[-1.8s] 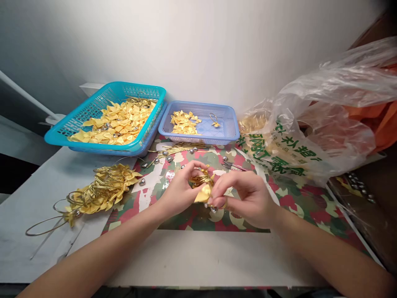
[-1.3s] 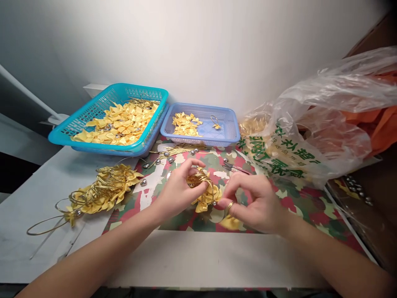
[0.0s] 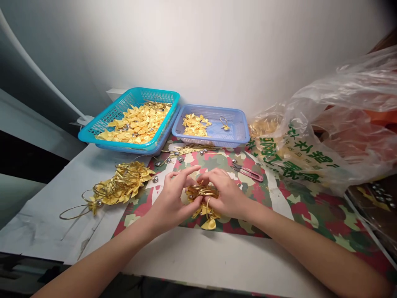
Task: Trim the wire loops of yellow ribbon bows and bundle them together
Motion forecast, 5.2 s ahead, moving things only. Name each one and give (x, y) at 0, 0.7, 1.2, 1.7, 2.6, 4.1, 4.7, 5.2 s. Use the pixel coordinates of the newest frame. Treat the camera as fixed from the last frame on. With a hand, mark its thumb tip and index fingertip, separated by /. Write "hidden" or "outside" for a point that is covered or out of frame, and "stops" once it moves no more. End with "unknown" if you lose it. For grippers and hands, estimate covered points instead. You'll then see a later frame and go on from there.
yellow ribbon bows strung on a cord: (123, 184) (123, 184) (123, 184) (123, 187) (119, 187) (121, 206) (212, 189) (213, 190)
bunch of yellow bows with gold loops: (203, 200) (216, 199) (208, 202) (178, 182) (163, 174) (213, 161) (265, 179) (263, 190)
left hand: (199, 195)/(202, 170) (53, 237)/(40, 232) (72, 223)/(71, 229) (75, 228)/(76, 222) (66, 230)/(68, 235) outside/(12, 172) (232, 170)/(233, 155) (234, 171)/(233, 175)
right hand: (210, 196)/(198, 187) (222, 185)/(209, 188) (212, 189)/(199, 193) (172, 172)/(165, 173) (157, 170)/(149, 168) (187, 149)/(182, 146) (246, 175)/(241, 163) (245, 178)/(243, 176)

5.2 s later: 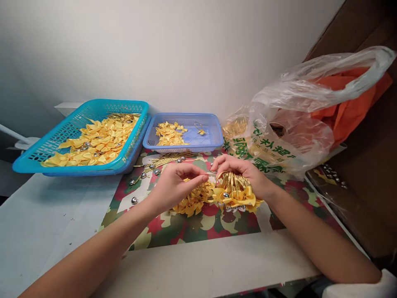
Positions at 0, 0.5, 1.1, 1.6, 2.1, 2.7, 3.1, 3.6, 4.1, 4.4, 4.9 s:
yellow ribbon bows strung on a cord: (192, 199) (193, 201) (196, 203) (192, 205) (192, 205) (193, 205) (191, 206) stops
bunch of yellow bows with gold loops: (234, 193) (233, 199) (232, 199) (232, 194) (232, 195) (231, 198) (229, 205) (230, 210) (230, 212) (233, 208) (229, 211)
left hand: (208, 178)/(208, 181) (207, 181)/(209, 187) (203, 184)/(204, 191) (213, 184)/(213, 194) (219, 184)/(218, 194) (217, 185)/(217, 195) (216, 187)/(215, 195) stops
right hand: (218, 184)/(216, 182) (228, 188)/(222, 194) (230, 185)/(226, 193) (232, 186)/(222, 187) (236, 190)/(235, 181) (245, 197)/(245, 201) (239, 204)/(244, 212) (239, 211)/(241, 215) (234, 222)/(247, 219) (248, 203)/(257, 210) (258, 193)/(264, 199)

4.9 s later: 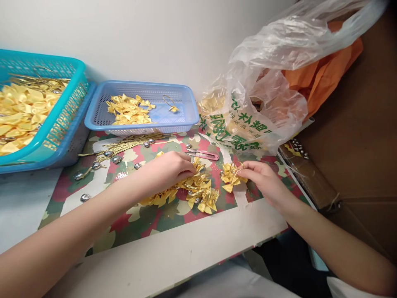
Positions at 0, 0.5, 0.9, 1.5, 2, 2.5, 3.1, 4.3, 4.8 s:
yellow ribbon bows strung on a cord: (164, 195) (163, 195) (163, 196) (163, 196) (162, 196) (163, 196) (163, 196) hidden (148, 175)
bunch of yellow bows with gold loops: (206, 194) (204, 192) (204, 191) (201, 194) (202, 194) (201, 202) (204, 196) stops
right hand: (235, 172)/(241, 177) (233, 167)/(231, 175) (212, 176)/(209, 177) (220, 191)/(210, 174) (221, 176)/(219, 178) (239, 172)/(235, 177) (217, 176)/(215, 179) (216, 177)/(220, 172) (225, 181)/(234, 185)

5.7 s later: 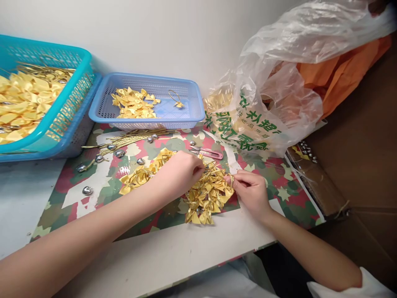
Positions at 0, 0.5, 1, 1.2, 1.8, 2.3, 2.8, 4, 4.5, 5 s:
yellow ribbon bows strung on a cord: (151, 171) (151, 171) (151, 170) (151, 170) (161, 177) (147, 169) (128, 166) (168, 166) (143, 151) (126, 168)
bunch of yellow bows with gold loops: (207, 197) (207, 197) (206, 198) (206, 199) (203, 207) stops
left hand: (197, 169)/(197, 179) (197, 169)/(196, 180) (197, 168)/(194, 180) (197, 168)/(194, 181) (157, 139)/(157, 122) (82, 120)/(54, 77) unknown
right hand: (226, 178)/(239, 194) (227, 175)/(234, 193) (218, 172)/(221, 179) (218, 174)/(222, 183) (228, 148)/(228, 156) (216, 98)/(218, 106) (184, 123)/(191, 130) (166, 142)/(170, 145) (193, 89)/(192, 82) (151, 80)/(151, 73)

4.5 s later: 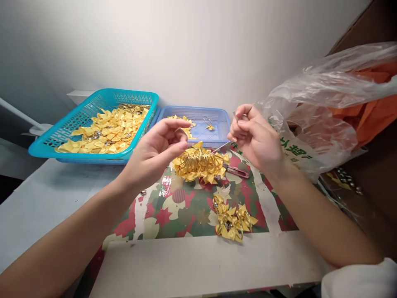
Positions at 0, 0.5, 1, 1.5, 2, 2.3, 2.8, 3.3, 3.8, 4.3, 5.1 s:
yellow ribbon bows strung on a cord: (199, 164) (195, 175) (193, 176) (188, 175) (185, 174) (184, 174) (183, 177) (188, 180) (192, 181) (195, 182) (194, 179)
single yellow bow with gold loop: hidden hidden hidden (206, 187) (209, 186) (207, 180) (220, 148) (230, 152) (210, 160) (210, 171) hidden
left hand: (189, 141)/(191, 127) (184, 125)/(164, 148) (204, 145)/(172, 149) (200, 143)/(170, 147) (194, 139)/(168, 142) (195, 141)/(169, 143) (201, 150)/(178, 149) (205, 157)/(183, 160) (208, 163)/(187, 163) (207, 165)/(189, 165) (207, 156)/(182, 158)
right hand: (235, 123)/(236, 118) (216, 121)/(213, 115) (204, 135)/(205, 136) (208, 188)/(211, 192) (214, 183)/(216, 188) (206, 174)/(204, 179) (232, 132)/(227, 137) (228, 149)/(230, 140) (207, 170)/(209, 158) (208, 167)/(206, 166) (247, 217)/(231, 205)

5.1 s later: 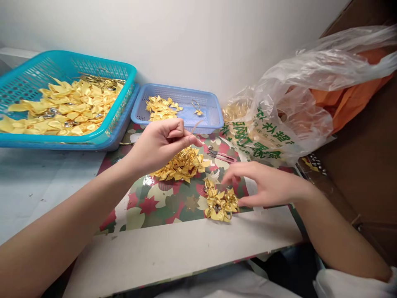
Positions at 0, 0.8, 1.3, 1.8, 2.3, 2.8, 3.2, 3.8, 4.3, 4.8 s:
bunch of yellow bows with gold loops: (220, 203) (221, 206) (220, 209) (222, 201) (216, 195) (229, 179) (222, 173) (214, 171) stops
left hand: (196, 140)/(168, 141) (196, 140)/(169, 143) (196, 142)/(170, 145) (198, 143)/(172, 146) (198, 143)/(171, 145) (200, 153)/(189, 156) (204, 158)/(192, 162) (204, 157)/(197, 163) (200, 157)/(200, 160) (202, 156)/(200, 161)
right hand: (236, 200)/(221, 190) (240, 202)/(240, 206) (212, 205)/(215, 202) (222, 185)/(215, 190) (214, 185)/(213, 188) (228, 168)/(229, 172) (222, 163)/(221, 166) (219, 161)/(216, 166) (217, 164)/(213, 165) (219, 164)/(214, 164)

